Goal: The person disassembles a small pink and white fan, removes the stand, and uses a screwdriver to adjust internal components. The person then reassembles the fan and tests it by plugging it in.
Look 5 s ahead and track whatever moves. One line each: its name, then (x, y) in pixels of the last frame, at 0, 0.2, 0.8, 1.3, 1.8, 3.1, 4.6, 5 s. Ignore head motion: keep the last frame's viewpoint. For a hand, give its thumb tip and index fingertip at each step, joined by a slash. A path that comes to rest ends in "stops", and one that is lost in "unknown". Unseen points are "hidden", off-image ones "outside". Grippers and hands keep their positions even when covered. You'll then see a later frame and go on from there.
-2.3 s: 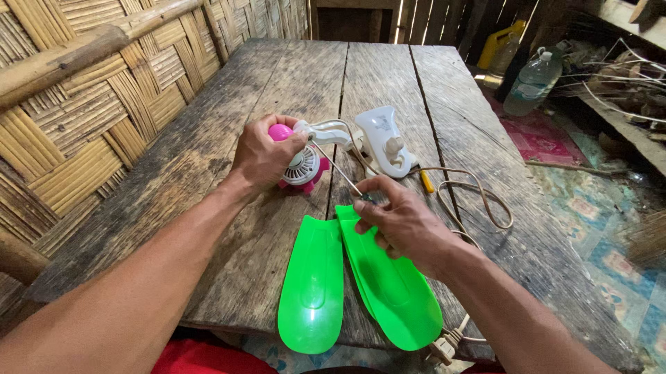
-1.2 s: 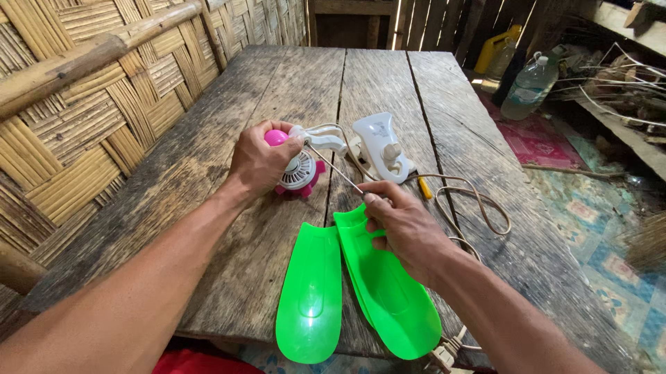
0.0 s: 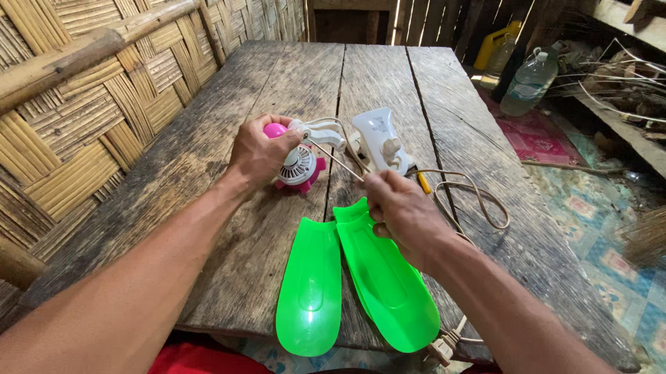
pink and white fan motor: (292, 160) (293, 160) (293, 160) (295, 161) (297, 161) (293, 149) (312, 168) (316, 172)
blue-handled screwdriver: (360, 180) (360, 178) (354, 180) (355, 181) (360, 191) (388, 163) (380, 162) (379, 165)
white plastic arm bracket: (319, 135) (320, 135) (323, 138) (326, 141) (328, 142) (323, 135) (345, 147) (350, 151)
white plastic arm bracket: (322, 128) (322, 127) (324, 127) (327, 131) (329, 133) (325, 131) (356, 159) (359, 162)
left hand: (298, 135)/(291, 128) (299, 134)/(292, 129) (300, 134)/(294, 129) (304, 133)/(298, 130) (309, 155)/(298, 130) (308, 151)/(296, 126) (332, 179)/(316, 150) (329, 191)/(325, 162)
right hand: (369, 182)/(360, 195) (365, 186)/(364, 190) (361, 178)/(347, 193) (359, 186)/(357, 197) (363, 197)/(347, 199) (363, 165)/(358, 174) (347, 164)/(348, 171) (347, 176)/(355, 180)

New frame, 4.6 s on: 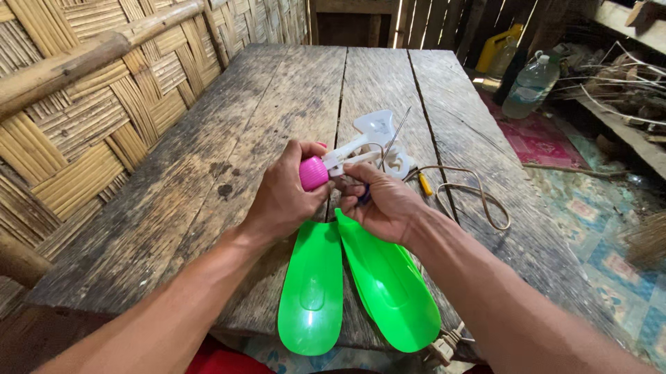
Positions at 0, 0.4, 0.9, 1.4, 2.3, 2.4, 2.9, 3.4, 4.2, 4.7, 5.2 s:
pink and white fan motor: (314, 170) (318, 174) (320, 177) (320, 167) (328, 174) (326, 170) (324, 169) (331, 169) (325, 161) (330, 159) (323, 159)
blue-handled screwdriver: (381, 164) (380, 168) (376, 176) (376, 166) (379, 157) (380, 157) (387, 161) (395, 160) (386, 155) (385, 157) (386, 162)
white plastic arm bracket: (347, 150) (352, 153) (358, 162) (356, 152) (359, 142) (351, 130) (282, 136) (263, 150) (281, 160) hidden hidden
white plastic arm bracket: (357, 161) (360, 165) (364, 171) (364, 161) (363, 161) (363, 163) (368, 163) (376, 159) (370, 151) (371, 148) (367, 162)
left hand: (334, 181)/(318, 152) (331, 193)/(326, 164) (332, 200)/(332, 169) (352, 173)/(330, 161) (340, 147)/(333, 146) (328, 142)/(321, 135) (251, 154)/(248, 145) (237, 168)/(233, 158) (272, 176)/(255, 158) (344, 156)/(343, 139) (339, 156)/(336, 138)
right hand: (348, 166)/(349, 173) (348, 178)/(356, 183) (350, 184)/(348, 188) (353, 168)/(348, 175) (354, 166)/(349, 178) (355, 166)/(350, 177) (364, 169)/(365, 175) (372, 163)/(370, 170) (359, 150)/(354, 161) (359, 147)/(356, 159) (362, 162)/(359, 177)

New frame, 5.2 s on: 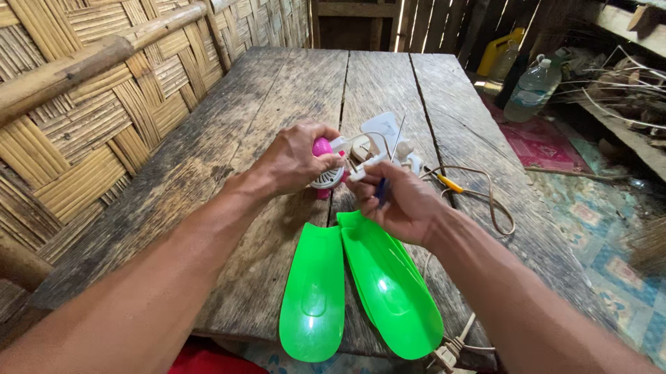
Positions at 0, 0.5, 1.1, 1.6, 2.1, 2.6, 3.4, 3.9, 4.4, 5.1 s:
blue-handled screwdriver: (389, 166) (404, 183) (407, 184) (406, 184) (394, 193) (393, 193) (390, 179) (385, 187) (414, 183) (409, 207)
white plastic arm bracket: (369, 166) (377, 187) (381, 190) (387, 181) (389, 181) (386, 182) (375, 176) (369, 174) (349, 178) (365, 188)
small metal bolt: (350, 166) (372, 196) (376, 208) (376, 208) (376, 207) (376, 207) (360, 194) (373, 199) (411, 195) (406, 212)
left hand: (342, 161)/(338, 142) (330, 137)/(317, 121) (335, 149)/(311, 118) (381, 198)/(365, 184) (381, 200)/(378, 203) (369, 202)/(373, 205) (354, 189)/(371, 199) (366, 186)/(376, 201) (338, 197)/(338, 211) (346, 209)/(329, 208)
right hand: (364, 166)/(362, 182) (387, 196)/(362, 200) (385, 198)/(383, 213) (384, 201)/(382, 208) (381, 203)/(373, 206) (383, 214)/(377, 212) (377, 196)/(373, 198) (377, 199)/(383, 199) (411, 198)/(411, 198) (415, 215)/(419, 213)

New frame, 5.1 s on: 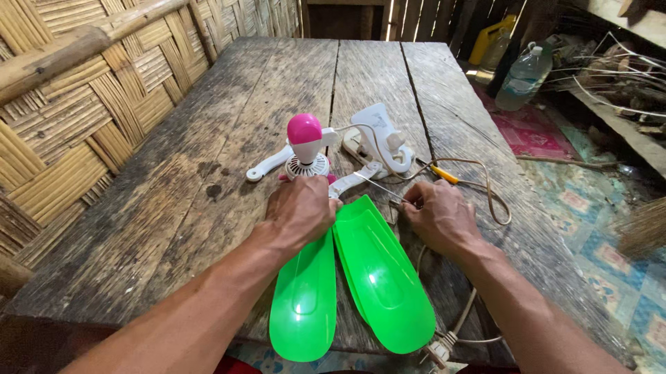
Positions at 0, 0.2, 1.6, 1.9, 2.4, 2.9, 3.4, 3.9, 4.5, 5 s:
blue-handled screwdriver: (401, 198) (404, 197) (417, 212) (444, 245) (410, 231) (407, 226) stops
power cord with switch and plug: (475, 188) (475, 188) (475, 188) (475, 188) (475, 188) (473, 214) (472, 206) (469, 195) (429, 203) (451, 193)
left hand: (337, 201)/(320, 201) (334, 200)/(320, 196) (342, 191)/(334, 184) (302, 187)/(302, 188) (301, 186)/(298, 185) (313, 193)/(310, 190) (327, 191)/(326, 187) (374, 189)/(370, 179) (387, 192)/(393, 191) (389, 189)/(396, 187)
right hand: (406, 207)/(410, 204) (407, 202)/(407, 202) (418, 221)/(427, 221) (419, 221)/(425, 229) (412, 209)/(416, 214) (446, 235)/(455, 235) (458, 203)/(460, 203) (461, 174)/(460, 180) (450, 197)/(454, 215) (467, 191)/(458, 205)

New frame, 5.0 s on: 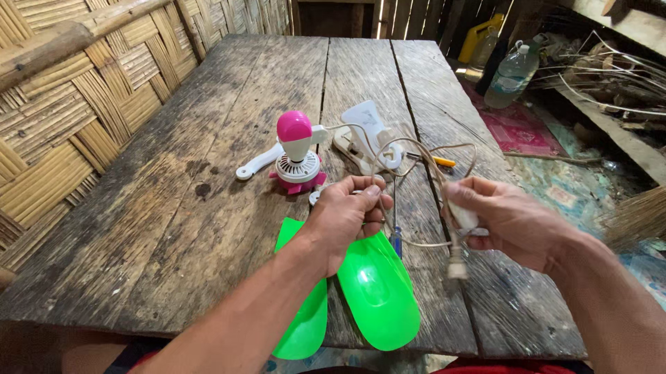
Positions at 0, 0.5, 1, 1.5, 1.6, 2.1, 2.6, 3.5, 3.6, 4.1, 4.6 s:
pink and white fan motor: (297, 151) (297, 151) (297, 151) (297, 151) (297, 151) (297, 151) (297, 151) (299, 153) (299, 151) (298, 135) (311, 144)
power cord with switch and plug: (437, 192) (426, 184) (412, 180) (423, 180) (424, 177) (437, 194) (454, 196) (455, 196) (458, 197) (469, 202) (466, 212)
left hand: (378, 189)/(384, 186) (366, 167)/(368, 164) (366, 177)/(370, 173) (381, 174)/(380, 175) (385, 178)/(385, 176) (438, 202)/(444, 202) (446, 220)/(441, 202) (308, 160)/(284, 134) (305, 156)/(289, 137) (302, 133)/(291, 119) (315, 150)/(310, 116)
right hand: (454, 190)/(446, 204) (448, 226)/(434, 187) (474, 207)/(450, 192) (439, 205)/(441, 215) (449, 193)/(449, 207) (484, 217)/(478, 214) (516, 121)/(497, 108) (481, 198)/(482, 188) (482, 196)/(482, 188) (486, 200)/(488, 191) (490, 190)/(501, 172)

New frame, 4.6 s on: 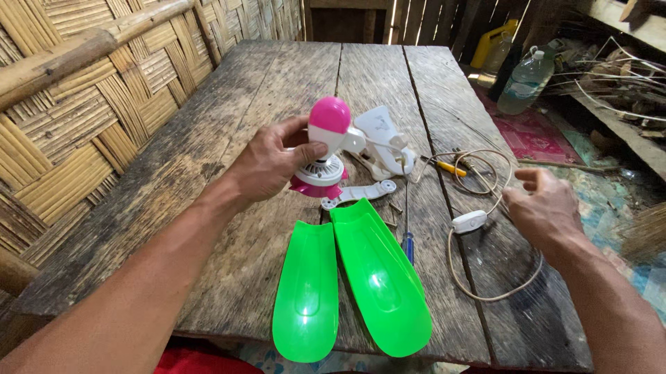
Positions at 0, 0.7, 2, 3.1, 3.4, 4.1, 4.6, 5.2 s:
pink and white fan motor: (325, 145) (348, 150) (353, 149) (334, 150) (332, 148) (325, 140) (307, 128) (320, 131)
yellow-handled screwdriver: (447, 167) (447, 167) (447, 167) (447, 164) (441, 169) (444, 175) (432, 177) (430, 184)
left hand: (328, 152)/(324, 118) (321, 121)/(300, 93) (316, 137)/(326, 149) (299, 132)/(311, 136) (293, 131)/(312, 139) (284, 123)/(308, 134) (268, 125)/(297, 130) (281, 125)/(305, 129)
right hand: (506, 193)/(517, 174) (359, 156)/(375, 124) (369, 156)/(383, 139) (463, 173)/(449, 156) (449, 177)/(442, 172) (445, 181)/(451, 176) (440, 175)/(436, 181) (438, 180)/(436, 183)

